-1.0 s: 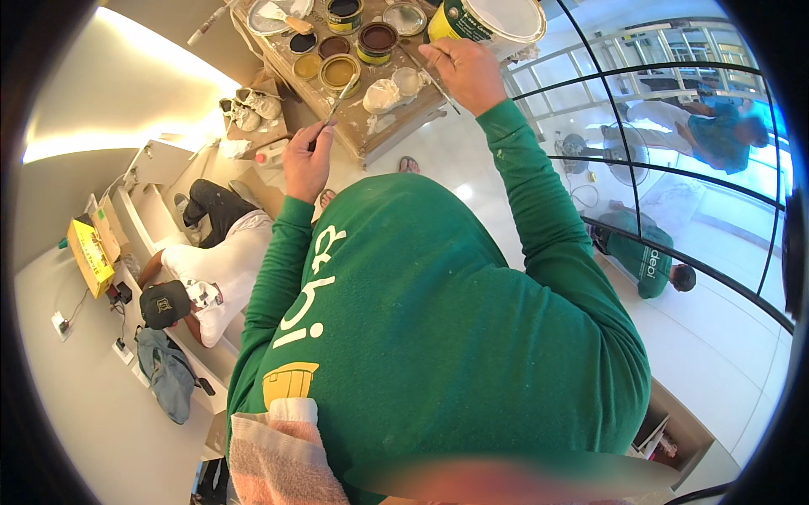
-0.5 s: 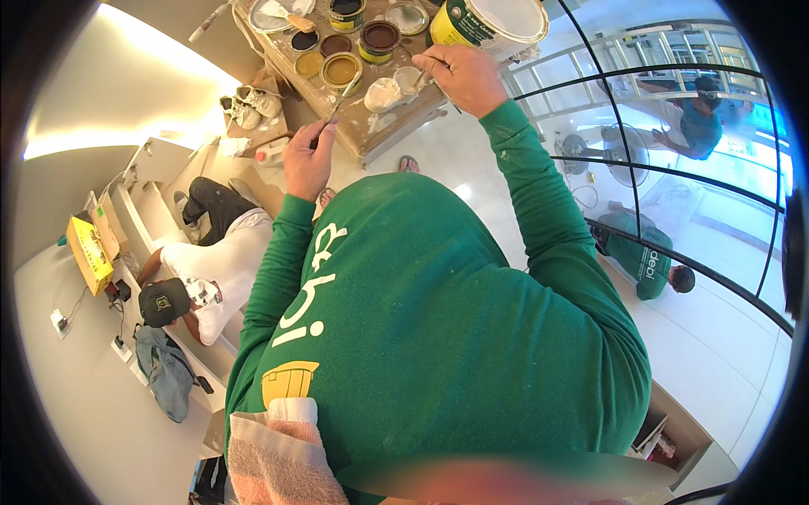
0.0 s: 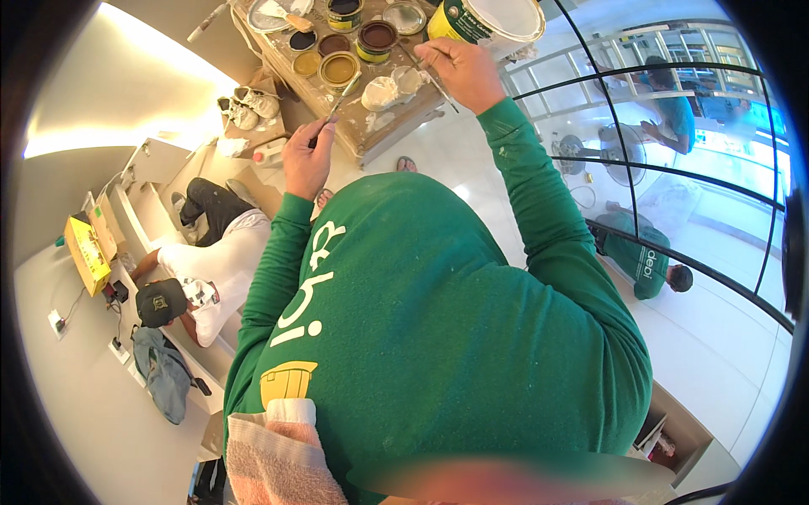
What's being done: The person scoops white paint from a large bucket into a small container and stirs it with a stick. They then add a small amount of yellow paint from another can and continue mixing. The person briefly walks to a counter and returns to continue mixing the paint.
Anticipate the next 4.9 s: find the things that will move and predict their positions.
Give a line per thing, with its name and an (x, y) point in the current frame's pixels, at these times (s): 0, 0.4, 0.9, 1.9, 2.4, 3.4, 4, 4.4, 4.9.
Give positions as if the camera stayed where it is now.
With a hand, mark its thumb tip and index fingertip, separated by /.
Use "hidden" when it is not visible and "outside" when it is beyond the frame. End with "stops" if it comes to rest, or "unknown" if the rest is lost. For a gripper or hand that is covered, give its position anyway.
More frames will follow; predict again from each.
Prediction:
thin metal spatula: (338, 101) (375, 79) (371, 71) (376, 72) stops
left hand: (329, 127)/(333, 116) (360, 110)/(364, 101) (362, 102)/(365, 92) (367, 105)/(370, 95) (369, 105)/(371, 96) stops

